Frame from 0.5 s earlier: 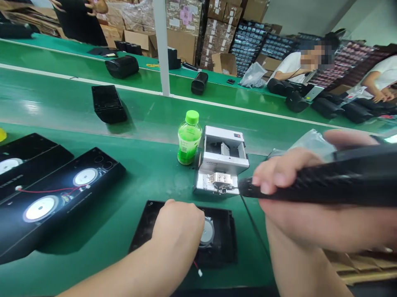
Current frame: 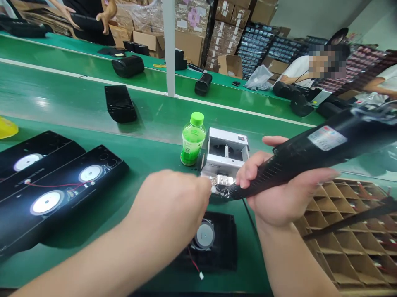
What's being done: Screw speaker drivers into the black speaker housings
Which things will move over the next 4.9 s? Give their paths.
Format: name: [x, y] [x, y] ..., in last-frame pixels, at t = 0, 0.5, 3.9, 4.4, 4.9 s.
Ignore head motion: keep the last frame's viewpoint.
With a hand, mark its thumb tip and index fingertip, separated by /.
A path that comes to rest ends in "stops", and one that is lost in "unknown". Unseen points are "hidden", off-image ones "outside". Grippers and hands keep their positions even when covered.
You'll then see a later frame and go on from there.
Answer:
left hand: [195, 197]/[197, 201] [213, 163]/[210, 173] [172, 243]/[175, 231] [173, 243]/[172, 233] [171, 240]/[174, 230]
right hand: [360, 167]/[265, 143] outside [208, 213]/[178, 193] [213, 249]/[184, 185] unknown

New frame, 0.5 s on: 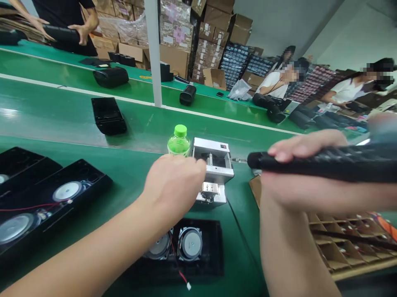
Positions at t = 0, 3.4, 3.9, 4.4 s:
left hand: [197, 172]/[195, 182] [160, 258]/[163, 245] [160, 258]/[160, 247] [159, 255]/[161, 243]
right hand: outside/[331, 118] [187, 220]/[161, 204] [190, 253]/[167, 196] [282, 180]/[225, 161]

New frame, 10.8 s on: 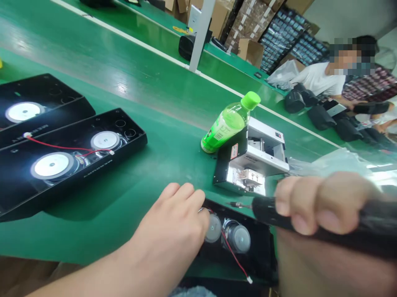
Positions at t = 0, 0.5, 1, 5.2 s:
left hand: [198, 219]/[201, 226] [214, 203]/[207, 217] [268, 140]/[267, 147] [207, 262]/[200, 190]

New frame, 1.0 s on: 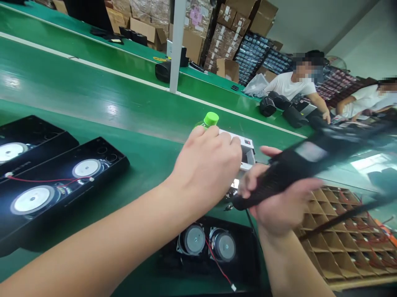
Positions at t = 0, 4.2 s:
left hand: [227, 150]/[230, 156] [193, 276]/[181, 203]
right hand: [339, 175]/[263, 150] [251, 234]/[200, 192]

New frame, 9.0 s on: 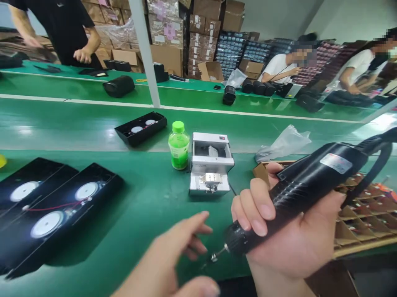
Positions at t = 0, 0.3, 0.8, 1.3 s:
right hand: [359, 190]/[277, 167] outside/[284, 212] [387, 266]/[268, 213] [358, 247]/[256, 205]

